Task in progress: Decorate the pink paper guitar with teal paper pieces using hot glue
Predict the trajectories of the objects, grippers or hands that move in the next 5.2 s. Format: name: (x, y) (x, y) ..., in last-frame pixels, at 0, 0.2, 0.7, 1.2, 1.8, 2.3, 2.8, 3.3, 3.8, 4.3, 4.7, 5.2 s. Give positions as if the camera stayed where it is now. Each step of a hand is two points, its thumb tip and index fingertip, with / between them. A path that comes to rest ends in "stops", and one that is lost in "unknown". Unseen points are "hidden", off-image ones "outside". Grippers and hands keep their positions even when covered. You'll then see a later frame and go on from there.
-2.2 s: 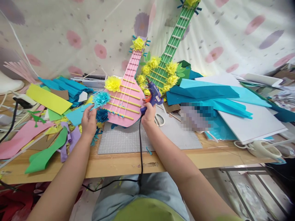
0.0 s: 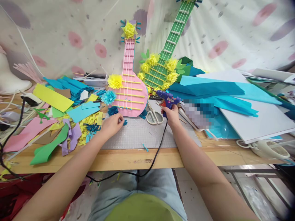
blue hot glue gun: (169, 100) (164, 101) (149, 108) (152, 107) (160, 103) (165, 105) (166, 108) stops
small teal paper leaf: (121, 119) (125, 115) (125, 113) (126, 114) (125, 113) (124, 112) (124, 111) (124, 113) hidden hidden hidden hidden
left hand: (123, 121)/(122, 122) (123, 116)/(122, 114) (124, 115)/(124, 114) (127, 116)/(124, 114) (126, 115)/(125, 112) (125, 114)/(125, 113) (124, 113)/(124, 114) (123, 116)/(124, 114) (125, 122)/(127, 119) (123, 117)/(126, 115) (113, 111)/(113, 108) (112, 112)/(114, 109)
right hand: (162, 107)/(164, 105) (159, 109)/(160, 106) (144, 114)/(147, 114) (145, 114)/(148, 114) (155, 107)/(157, 109) (161, 110)/(165, 109) (193, 112)/(190, 104) (191, 114)/(186, 110) (168, 122)/(164, 124) (150, 120)/(146, 122) (129, 120)/(128, 120) (124, 119)/(125, 120)

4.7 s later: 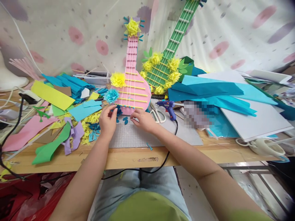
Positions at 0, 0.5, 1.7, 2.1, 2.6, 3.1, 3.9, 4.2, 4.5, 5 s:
left hand: (116, 109)/(116, 107) (115, 111)/(117, 108) (127, 117)/(127, 117) (125, 115)/(125, 115) (123, 114)/(123, 113) stops
right hand: (132, 119)/(131, 119) (127, 117)/(128, 118) (142, 119)/(140, 118) (201, 120)/(197, 116) (220, 127)/(212, 123) (219, 125)/(211, 123) (215, 123)/(209, 123) (213, 122)/(206, 123) (160, 122)/(155, 124) (127, 113)/(127, 110)

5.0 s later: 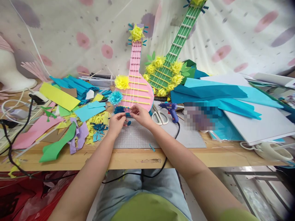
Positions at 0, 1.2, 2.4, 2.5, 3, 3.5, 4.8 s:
blue hot glue gun: (171, 109) (171, 109) (169, 100) (159, 100) (141, 113) stops
left hand: (126, 116)/(127, 114) (130, 116)/(127, 116) (125, 113)/(122, 114) stops
right hand: (130, 114)/(130, 111) (137, 112)/(137, 110) (164, 103)/(163, 105) (156, 105)/(155, 108) (139, 117)/(139, 117) stops

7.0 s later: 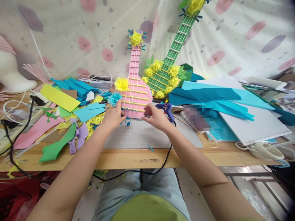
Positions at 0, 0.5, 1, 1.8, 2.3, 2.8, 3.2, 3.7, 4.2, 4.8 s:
small teal paper leaf: (124, 113) (128, 111) (128, 119) (132, 112) (132, 113) (129, 114) (125, 114) stops
left hand: (124, 117)/(123, 101) (126, 118)/(129, 103) (125, 120)/(127, 104) (123, 113)/(125, 112) (125, 118)/(128, 117) (120, 119)/(125, 117) (119, 118)/(123, 117) stops
right hand: (143, 118)/(145, 112) (132, 117)/(129, 112) (130, 121)/(129, 118) (133, 111)/(133, 112) (133, 113)/(133, 115) (130, 114)/(130, 115) (127, 113)/(126, 115) (126, 113)/(125, 113) (125, 112)/(124, 113) (125, 118)/(125, 111)

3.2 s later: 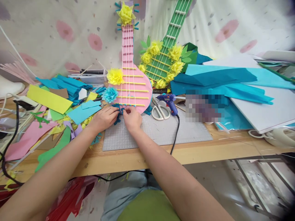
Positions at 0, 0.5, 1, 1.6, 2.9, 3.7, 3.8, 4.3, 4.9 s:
left hand: (116, 116)/(121, 115) (115, 115)/(119, 114) (115, 116)/(119, 115) (114, 116)/(119, 115) (115, 115)/(119, 115) (116, 116)/(119, 116) (116, 116)/(119, 116) (115, 115)/(119, 115) (106, 109)/(112, 105)
right hand: (124, 110)/(124, 111) (124, 109)/(123, 110) (122, 109)/(121, 109) (123, 115)/(123, 108) (121, 118)/(120, 108) stops

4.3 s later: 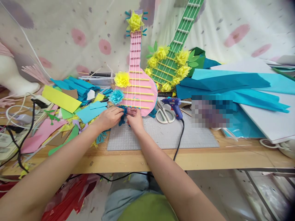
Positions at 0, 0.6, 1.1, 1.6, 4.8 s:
pink paper guitar: (136, 88) (136, 88) (136, 88) (136, 88) (111, 105)
left hand: (120, 116)/(124, 116) (113, 110)/(118, 106) (119, 116)/(124, 105) (119, 111)/(116, 101) (82, 126)/(83, 114)
right hand: (127, 118)/(130, 111) (127, 119)/(130, 111) (132, 120)/(133, 112) (155, 114)/(154, 109) (139, 74)/(138, 76)

